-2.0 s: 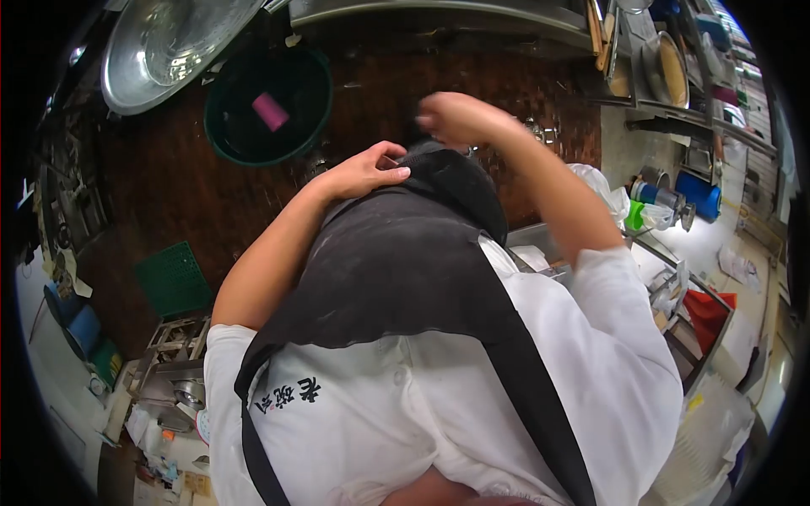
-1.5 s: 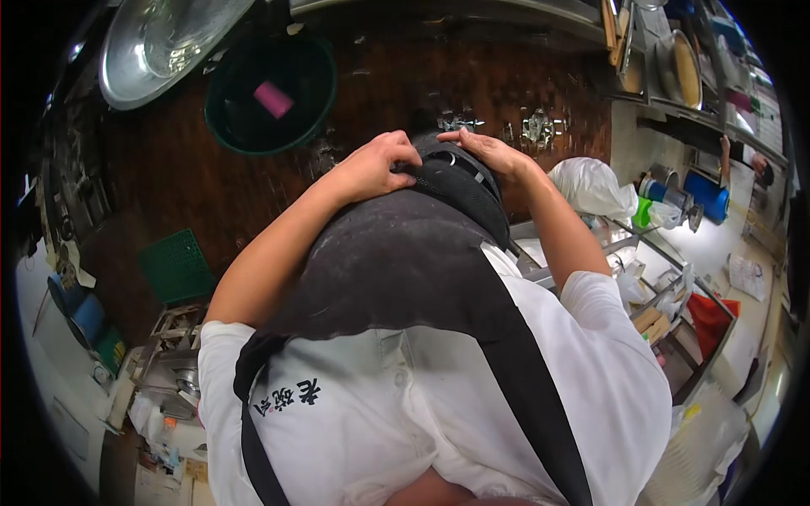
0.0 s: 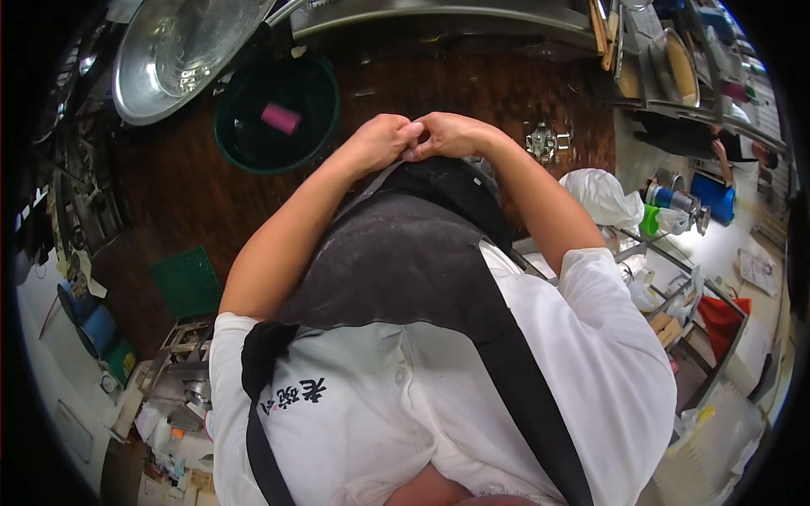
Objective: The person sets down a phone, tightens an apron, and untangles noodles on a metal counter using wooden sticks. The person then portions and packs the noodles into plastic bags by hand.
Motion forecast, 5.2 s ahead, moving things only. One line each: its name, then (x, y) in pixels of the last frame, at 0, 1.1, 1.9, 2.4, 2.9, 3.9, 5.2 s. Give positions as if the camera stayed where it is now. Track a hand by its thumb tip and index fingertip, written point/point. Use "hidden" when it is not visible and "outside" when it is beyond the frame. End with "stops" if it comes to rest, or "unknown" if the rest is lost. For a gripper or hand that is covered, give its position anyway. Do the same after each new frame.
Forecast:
left hand: (421, 127)/(409, 146) (264, 296)/(269, 286) (292, 382)/(294, 375) (418, 373)/(416, 367) (467, 382)/(463, 379) (591, 346)/(589, 352) (574, 344)/(571, 353)
right hand: (408, 157)/(408, 153) (340, 220)/(339, 221) (228, 320)/(237, 327) (321, 366)/(330, 368) (390, 386)/(397, 380) (540, 362)/(537, 363) (541, 350)/(536, 351)

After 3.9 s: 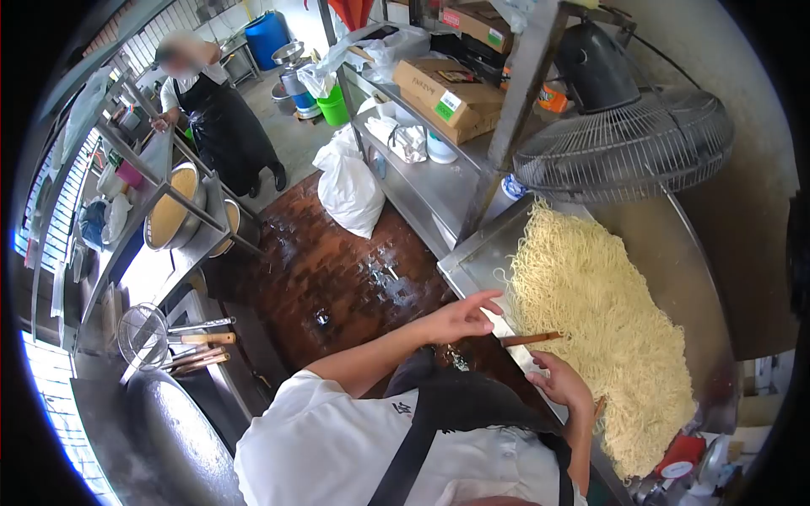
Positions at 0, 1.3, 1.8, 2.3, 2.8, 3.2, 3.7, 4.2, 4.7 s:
left hand: (489, 329)/(500, 294) (494, 355)/(510, 318) (490, 354)/(507, 317) (497, 354)/(502, 348) (520, 311)/(522, 277) (567, 396)/(574, 345) (548, 386)/(556, 352) outside (606, 414)/(609, 393)
right hand: (527, 377)/(534, 354) (514, 380)/(521, 360) (512, 377)/(518, 356) (517, 383)/(524, 363) (564, 429)/(564, 386) (594, 449)/(632, 455) (583, 437)/(591, 407) (576, 449)/(594, 439) (576, 443)/(587, 440)

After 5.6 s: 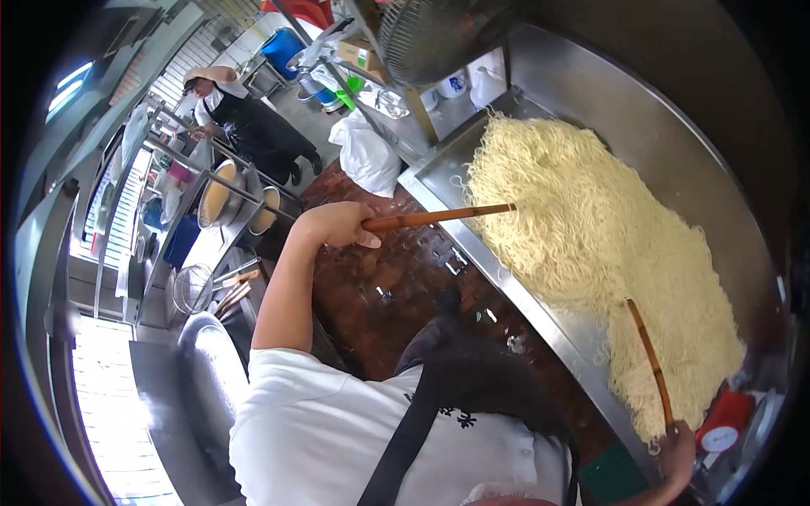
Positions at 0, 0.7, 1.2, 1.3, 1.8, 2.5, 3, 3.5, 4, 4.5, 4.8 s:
reddish-brown wooden stick: (433, 218) (418, 132) (495, 156) (499, 163) (438, 158) (498, 169) (509, 168) (457, 156) (421, 161) (449, 156) (453, 147)
wooden stick with dark bands: (652, 361) (599, 227) (563, 156) (551, 180) (579, 247) (588, 268) (585, 336) (618, 278) (484, 159) (461, 155) (461, 151)
left hand: (375, 243)/(364, 230) (348, 154)/(355, 143) (472, 187)/(474, 180) (483, 192)/(485, 187) (391, 186)/(398, 176) (447, 180)/(465, 169) (463, 165)/(463, 154) (378, 163)/(390, 151) (402, 210)/(402, 204) (446, 202)/(437, 201) (423, 200)/(424, 178)
right hand: (667, 441)/(673, 428) (616, 327)/(630, 316) (545, 208)/(552, 213) (536, 215)/(543, 220) (561, 321)/(574, 316) (567, 320)/(578, 311) (554, 389)/(560, 382) (606, 400)/(621, 385) (509, 228)/(518, 219) (436, 207)/(437, 195) (472, 246)/(473, 233)

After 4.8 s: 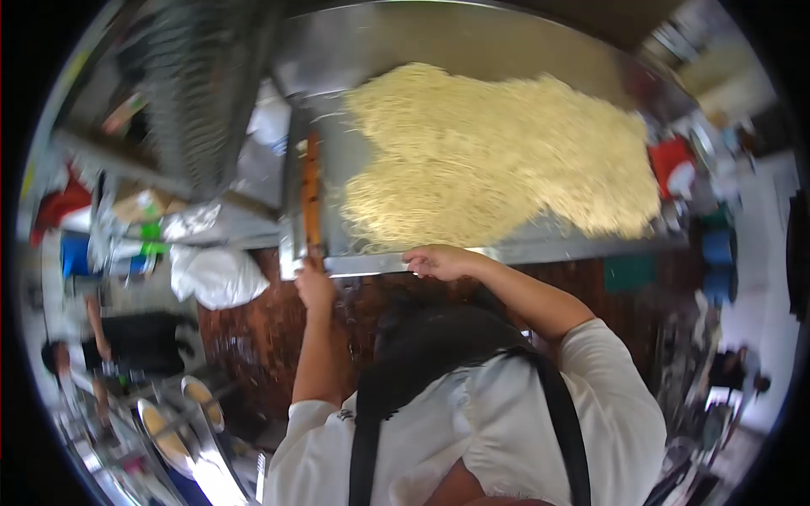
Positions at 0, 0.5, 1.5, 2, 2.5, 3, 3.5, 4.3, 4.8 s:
reddish-brown wooden stick: (309, 205) (349, 208) hidden hidden hidden hidden hidden hidden hidden
wooden stick with dark bands: (315, 200) (358, 210) hidden hidden hidden hidden hidden hidden hidden
left hand: (326, 273)/(305, 254) (417, 218)/(413, 217) (668, 268)/(670, 263) (710, 285)/(710, 284) (717, 257)/(716, 253) (744, 202)/(743, 196) (735, 186)/(733, 177) (742, 190)/(742, 184) (738, 183)/(742, 171)
right hand: (420, 269)/(405, 257) (535, 293)/(532, 275) (686, 306)/(686, 296) (710, 313)/(709, 308) (734, 276)/(733, 269) (739, 260)/(738, 253) (753, 246)/(750, 241) (744, 223)/(742, 215) (727, 195)/(731, 185)

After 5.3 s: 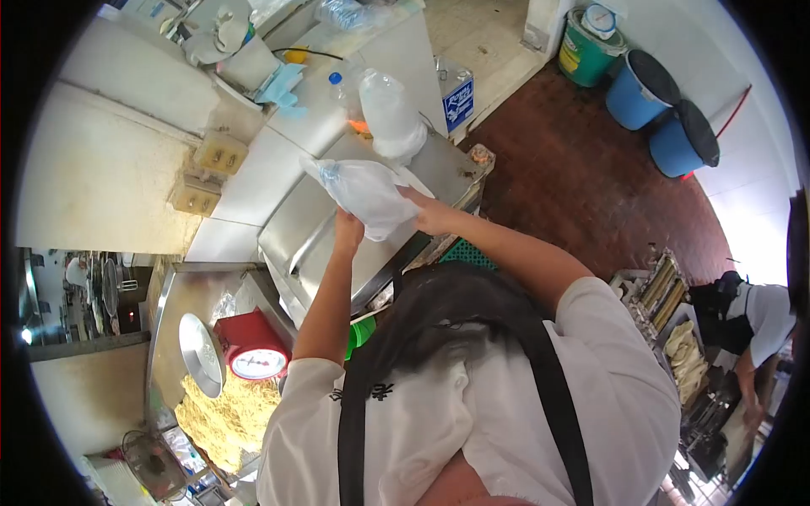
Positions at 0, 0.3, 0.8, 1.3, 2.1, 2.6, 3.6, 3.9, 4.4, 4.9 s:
pack of plastic bags with blue label: (367, 194) (364, 195) (362, 194) (351, 191) (352, 190) (352, 190) (358, 194) (339, 220) (276, 291) (288, 297)
left hand: (361, 207)/(355, 192) (320, 192)/(308, 182) (345, 174)/(328, 149) (331, 168)/(320, 149) (329, 165)/(317, 146) (327, 170)/(316, 148) (336, 177)/(320, 159) (311, 217)/(296, 201) (253, 287)/(239, 274) (232, 288)/(230, 284)
right hand: (413, 222)/(396, 190) (416, 204)/(404, 179) (412, 204)/(400, 187) (408, 280)/(391, 272) (412, 290)/(397, 280) (411, 290)/(398, 280) (407, 291)/(394, 281) (383, 301)/(373, 292) (342, 335)/(332, 326) (409, 375)/(396, 367)

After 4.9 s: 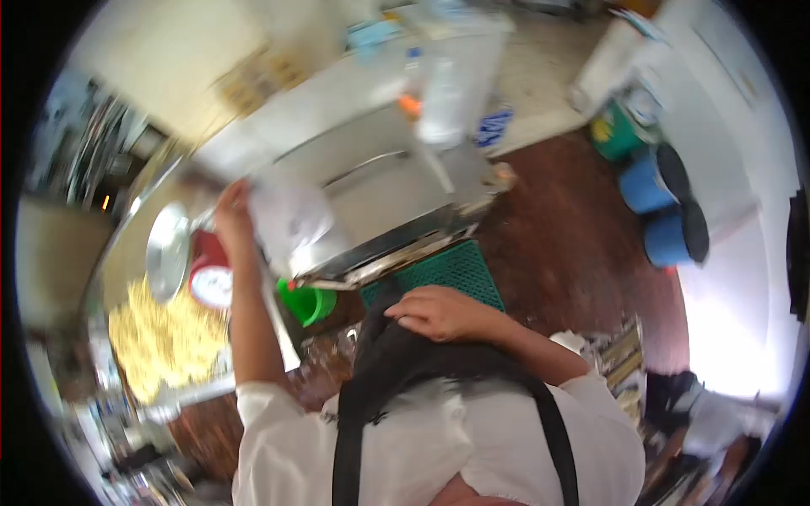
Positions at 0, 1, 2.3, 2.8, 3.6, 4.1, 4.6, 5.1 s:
pack of plastic bags with blue label: (291, 221) (278, 210) (286, 200) (276, 195) (292, 213) stops
single clear plastic bag: hidden hidden (175, 234) (304, 268) (334, 290) (272, 356) (252, 389) (228, 348)
left hand: (245, 185)/(242, 182) (192, 177)/(190, 178) (109, 221)/(122, 201) (295, 225)/(265, 200) (304, 301)/(300, 297) (240, 368)/(234, 356) (221, 380)/(209, 363) (186, 353)/(168, 330)
right hand: (405, 324)/(392, 313) (443, 344)/(433, 335) (309, 228)/(315, 179) (282, 229)/(280, 175) (365, 242)/(353, 232) (259, 324)/(255, 321) (260, 385)/(239, 360) (243, 290)/(244, 283)

